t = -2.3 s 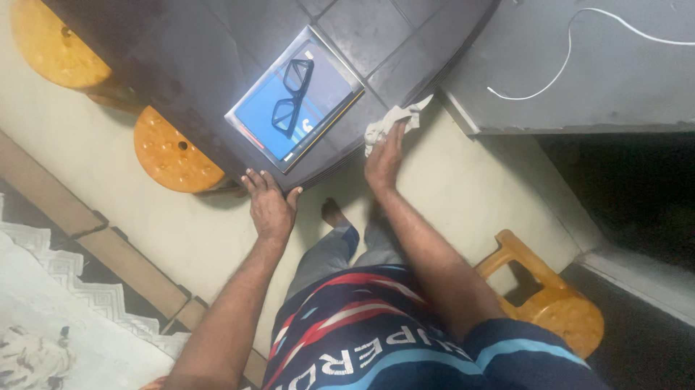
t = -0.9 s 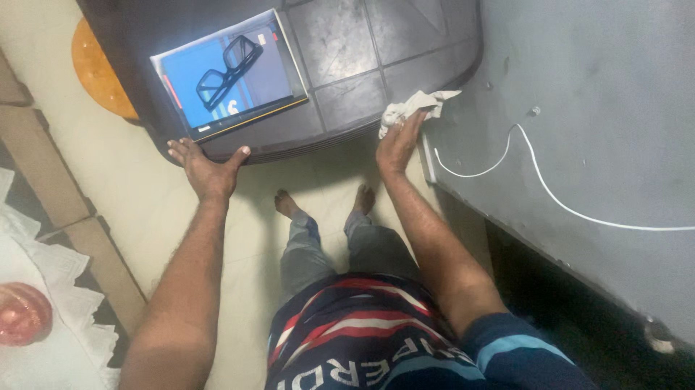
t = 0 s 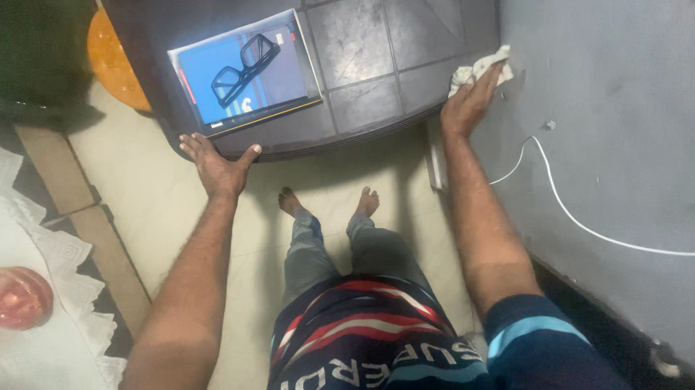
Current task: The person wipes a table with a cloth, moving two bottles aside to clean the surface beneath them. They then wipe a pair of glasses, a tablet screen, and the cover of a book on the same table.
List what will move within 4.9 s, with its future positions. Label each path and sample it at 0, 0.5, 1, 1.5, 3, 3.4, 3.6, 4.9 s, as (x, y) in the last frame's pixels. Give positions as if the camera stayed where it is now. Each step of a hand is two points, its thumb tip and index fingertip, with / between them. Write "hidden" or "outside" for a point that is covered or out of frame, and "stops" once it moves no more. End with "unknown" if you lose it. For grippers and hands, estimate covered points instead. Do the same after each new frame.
white cloth: (481, 71) (423, 79) (406, 64) (449, 34) (360, 25) outside (489, 29) (278, 144)
left hand: (262, 150)/(195, 135) (262, 150)/(196, 135) (262, 149)/(196, 134) (265, 149)/(198, 134) (263, 149)/(197, 134) (263, 151)/(197, 134) (262, 152)/(196, 136) (213, 160)/(196, 133)
right hand: (472, 84)/(503, 65) (409, 107)/(419, 74) (388, 87)/(405, 53) (433, 57)/(453, 25) (349, 57)/(343, 22) (479, 7)/outside (477, 40)/(507, 18) (280, 138)/(295, 139)

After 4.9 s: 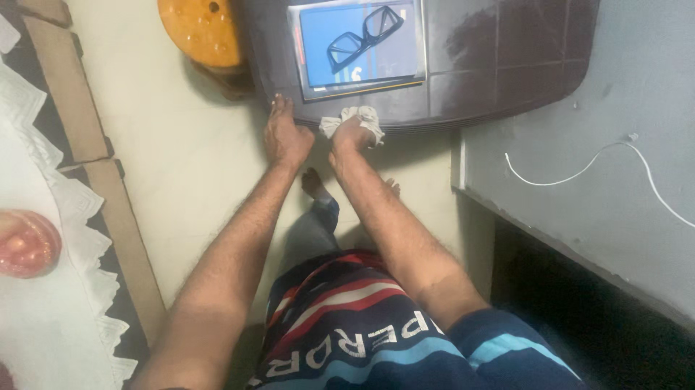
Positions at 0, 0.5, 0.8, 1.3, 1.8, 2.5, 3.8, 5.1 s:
white cloth: (352, 121) (383, 121) (335, 119) (418, 109) (390, 109) (297, 117) (240, 26) (311, 121)
left hand: (299, 126)/(286, 97) (282, 133)/(284, 105) (283, 139)/(287, 106) (287, 138)/(286, 105) (287, 141)/(285, 107) (271, 144)/(279, 107) (228, 126)/(225, 97) (340, 70)/(340, 35)
right hand: (358, 115)/(368, 119) (381, 134)/(384, 115) (341, 134)/(339, 112) (423, 124)/(426, 106) (400, 119)/(397, 103) (290, 132)/(293, 123) (256, 73)/(239, 36) (313, 152)/(307, 129)

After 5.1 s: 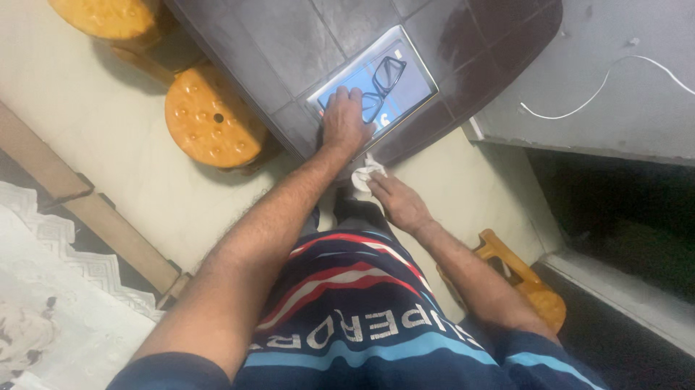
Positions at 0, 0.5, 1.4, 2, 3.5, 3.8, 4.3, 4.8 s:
white cloth: (368, 174) (386, 140) (305, 91) (313, 62) (308, 104) (316, 125) (392, 109) (373, 72)
black-framed glasses: (378, 91) (344, 90) (302, 104) (308, 105) (291, 52) (301, 64) (291, 35) (292, 38)
left hand: (373, 125)/(361, 99) (328, 124)/(322, 89) (298, 138)/(256, 85) (297, 140)/(240, 84) (298, 110)/(282, 83) (298, 112)/(274, 81) (285, 66)/(266, 34) (336, 125)/(315, 73)
right hand: (383, 197)/(369, 183) (397, 147)/(401, 124) (302, 119)/(300, 92) (315, 85)/(317, 65) (313, 104)/(319, 82) (324, 116)/(314, 107) (407, 99)/(392, 88) (365, 94)/(369, 62)

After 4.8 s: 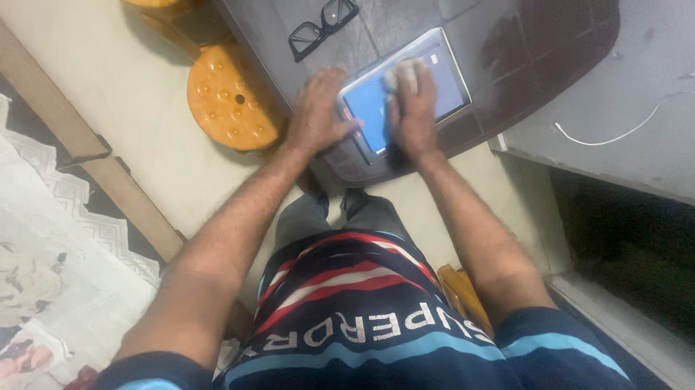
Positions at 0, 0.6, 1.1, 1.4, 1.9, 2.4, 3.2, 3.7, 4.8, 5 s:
white cloth: (404, 76) (355, 98) (357, 122) (425, 94) (375, 110) (357, 103) (444, 67) (422, 57) (418, 64) (394, 92)
left hand: (358, 126)/(343, 70) (371, 151)/(331, 81) (369, 150)/(343, 86) (369, 153)/(342, 88) (372, 151)/(343, 84) (374, 148)/(334, 82) (377, 153)/(340, 86) (375, 153)/(338, 85) (378, 152)/(341, 80) (378, 152)/(356, 85)
right hand: (392, 98)/(401, 65) (363, 125)/(351, 101) (378, 143)/(364, 119) (423, 115)/(421, 88) (394, 124)/(385, 96) (371, 121)/(360, 94) (441, 85)/(444, 59) (422, 77)/(418, 54) (401, 99)/(401, 73) (402, 122)/(392, 98)

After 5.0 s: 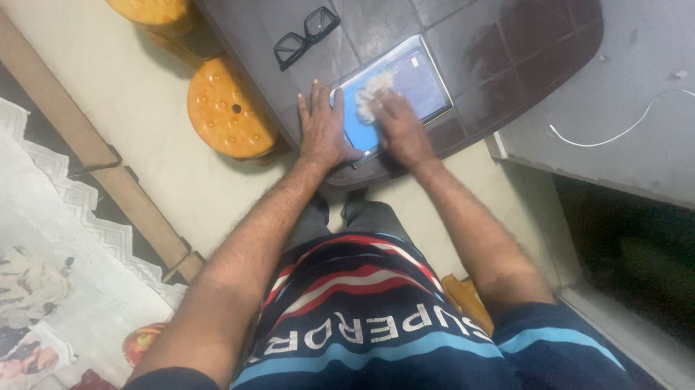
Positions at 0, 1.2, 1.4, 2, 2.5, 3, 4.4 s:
white cloth: (374, 95) (418, 61) (365, 108) (414, 98) (443, 96) (444, 119) (398, 79)
blue and purple book: (390, 101) (385, 104) (397, 102) (397, 114) (385, 124) (386, 111) (368, 79)
left hand: (360, 154)/(336, 89) (361, 126)/(338, 83) (350, 123)/(331, 71) (349, 131)/(336, 77) (356, 154)/(346, 118) (332, 105)/(352, 105) (294, 77)/(316, 58)
right hand: (383, 125)/(371, 101) (420, 99)/(412, 60) (371, 129)/(353, 106) (383, 132)/(370, 117) (454, 119)/(433, 100) (458, 138)/(440, 129) (396, 110)/(388, 80)

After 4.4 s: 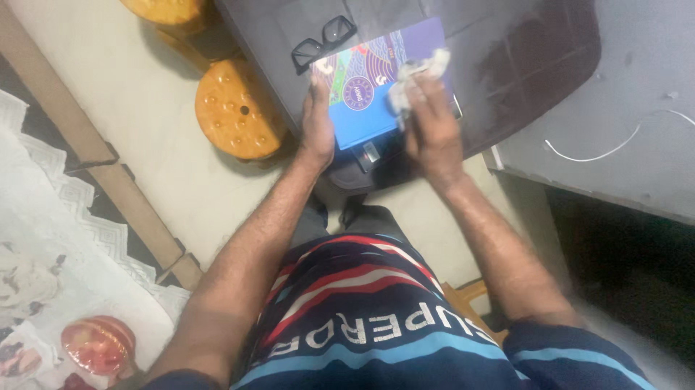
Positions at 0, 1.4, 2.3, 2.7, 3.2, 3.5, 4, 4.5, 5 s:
white cloth: (416, 82) (460, 74) (348, 67) outside (443, 45) (444, 44) (375, 8) (467, 48) (478, 11)
blue and purple book: (382, 83) (382, 77) (352, 56) (370, 42) (397, 34) (398, 31) (396, 34) (400, 42) outside
left hand: (313, 78)/(333, 62) (309, 85)/(330, 64) (270, 53)/(296, 37) (300, 37)/(325, 22) (336, 36)/(354, 24) (336, 32)/(358, 21) (331, 31)/(356, 22) (335, 29)/(361, 30) (353, 108)/(327, 92)
right hand: (412, 113)/(407, 84) (447, 97)/(450, 67) (347, 101)/(341, 65) (437, 9)/outside (439, 58)/(443, 36) (450, 54)/(451, 42) (379, 33)/(376, 11) (460, 27)/(451, 33) outside

